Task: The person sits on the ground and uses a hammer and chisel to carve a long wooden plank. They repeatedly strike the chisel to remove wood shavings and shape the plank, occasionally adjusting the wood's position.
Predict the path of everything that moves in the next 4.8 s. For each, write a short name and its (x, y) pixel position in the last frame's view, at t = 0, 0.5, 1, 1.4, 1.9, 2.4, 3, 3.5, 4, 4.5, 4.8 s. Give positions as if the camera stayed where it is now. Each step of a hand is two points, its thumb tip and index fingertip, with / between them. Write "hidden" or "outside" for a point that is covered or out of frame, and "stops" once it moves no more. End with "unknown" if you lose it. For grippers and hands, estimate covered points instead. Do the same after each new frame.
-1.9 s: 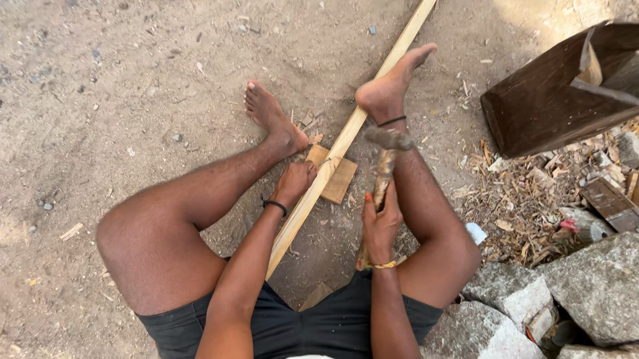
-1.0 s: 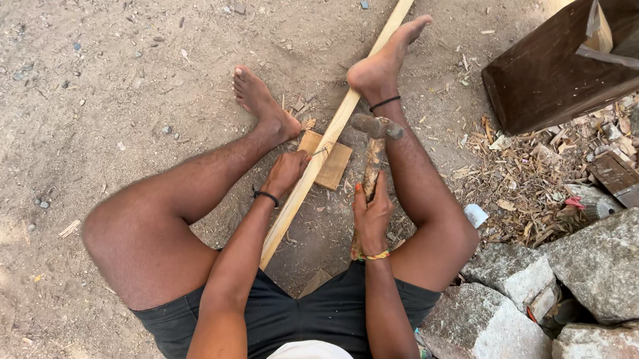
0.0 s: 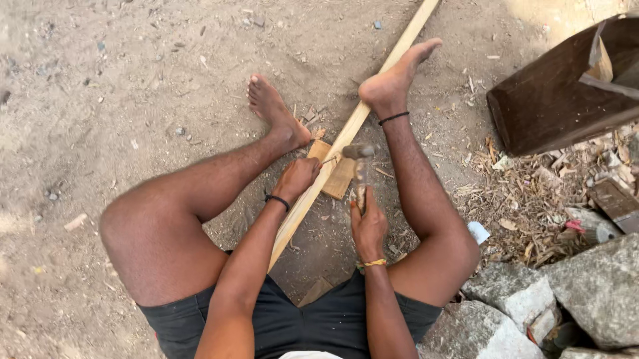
wooden-handled hammer: (359, 183) (355, 185) (393, 183) (355, 190) (350, 190) (366, 191) (379, 189) (373, 194) (345, 190) (344, 188) (363, 189)
right hand: (354, 199)/(370, 180) (349, 201)/(362, 182) (375, 198)/(394, 184) (352, 206)/(362, 188) (348, 209)/(364, 192) (356, 206)/(376, 189) (363, 205)/(384, 189) (359, 208)/(375, 195) (340, 204)/(354, 187) (342, 206)/(354, 187) (352, 200)/(370, 187)

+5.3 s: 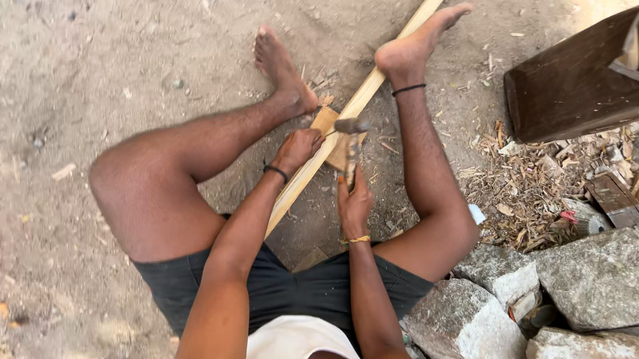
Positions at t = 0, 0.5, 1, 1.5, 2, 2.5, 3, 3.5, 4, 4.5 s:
wooden-handled hammer: (351, 162) (349, 157) (369, 163) (393, 165) (375, 169) (364, 166) (375, 165) (402, 168) (363, 171) (352, 174)
right hand: (344, 177)/(359, 160) (344, 176)/(359, 159) (355, 175)/(376, 163) (370, 174)/(393, 164) (362, 177)/(380, 166) (357, 179)/(375, 168) (360, 176)/(380, 164) (380, 176)/(404, 168) (350, 179)/(356, 174) (342, 180)/(347, 177)

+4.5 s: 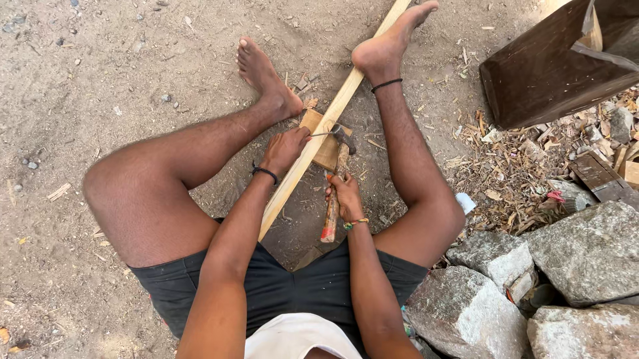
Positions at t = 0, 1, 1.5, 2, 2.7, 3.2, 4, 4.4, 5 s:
wooden-handled hammer: (339, 172) (370, 150) (367, 158) (340, 158) (342, 156) (345, 158) (352, 161) (361, 163) (347, 157)
right hand: (330, 178)/(336, 174) (356, 168)/(381, 147) (356, 175)/(376, 152) (337, 177)/(352, 154) (338, 176)/(352, 155) (341, 183)/(357, 158) (344, 178)/(361, 157) (352, 178)/(373, 159) (342, 179)/(357, 157)

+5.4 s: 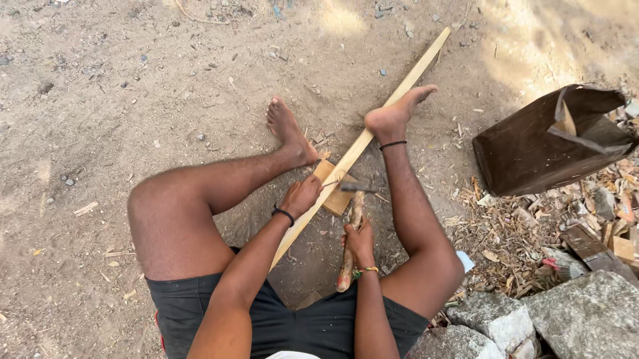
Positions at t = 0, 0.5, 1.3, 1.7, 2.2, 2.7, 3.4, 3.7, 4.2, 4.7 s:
wooden-handled hammer: (355, 219) (353, 224) (359, 221) (349, 227) (350, 228) (349, 227) (361, 217) (357, 213) (376, 209) (347, 208)
right hand: (346, 226)/(351, 221) (347, 223)/(348, 223) (352, 225)/(350, 229) (344, 221)/(343, 227) (345, 223)/(345, 228) (344, 222)/(344, 227) (353, 221)/(355, 226) (348, 222)/(353, 223) (365, 218)/(374, 208) (345, 223)/(353, 216)

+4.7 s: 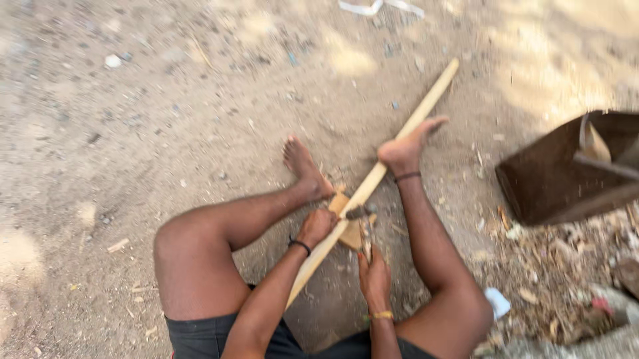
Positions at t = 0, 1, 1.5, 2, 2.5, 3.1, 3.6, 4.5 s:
wooden-handled hammer: (365, 238) (394, 239) (391, 241) (363, 237) (372, 235) (379, 234) (369, 237) (374, 231)
left hand: (338, 220)/(333, 222) (336, 212)/(327, 217) (333, 215)/(325, 220) (333, 213)/(326, 217) (331, 213)/(325, 217) stops
right hand: (362, 254)/(371, 246) (383, 250)/(388, 246) (378, 247)/(385, 242) (359, 247)/(369, 236) (365, 248)/(374, 237) (371, 244)/(387, 234) (362, 248)/(369, 241) (366, 243)/(379, 233)

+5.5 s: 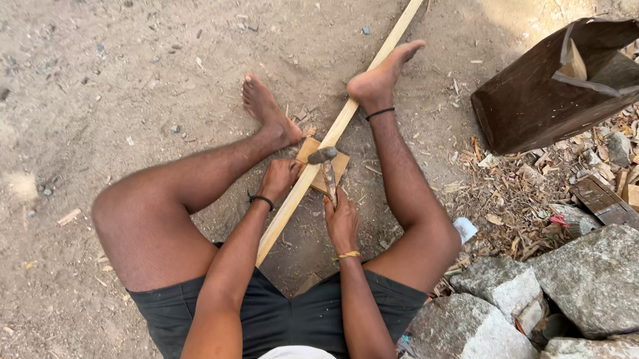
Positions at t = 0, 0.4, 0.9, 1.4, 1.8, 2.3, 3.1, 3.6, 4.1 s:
wooden-handled hammer: (330, 184) (358, 182) (345, 187) (344, 182) (360, 182) (359, 188) (360, 184) (339, 187) (386, 183)
thin metal chisel: (305, 164) (312, 164) (311, 164) (317, 165) stops
left hand: (299, 165)/(298, 169) (305, 165)/(300, 168) (305, 163)/(298, 166) (311, 167)/(308, 168) stops
right hand: (328, 200)/(336, 189) (350, 194)/(361, 185) (338, 198)/(346, 191) (341, 196)/(350, 185) (353, 198)/(362, 190) (352, 199)/(365, 190) (354, 195)/(362, 188) (339, 202)/(350, 188) (374, 193)/(389, 174)

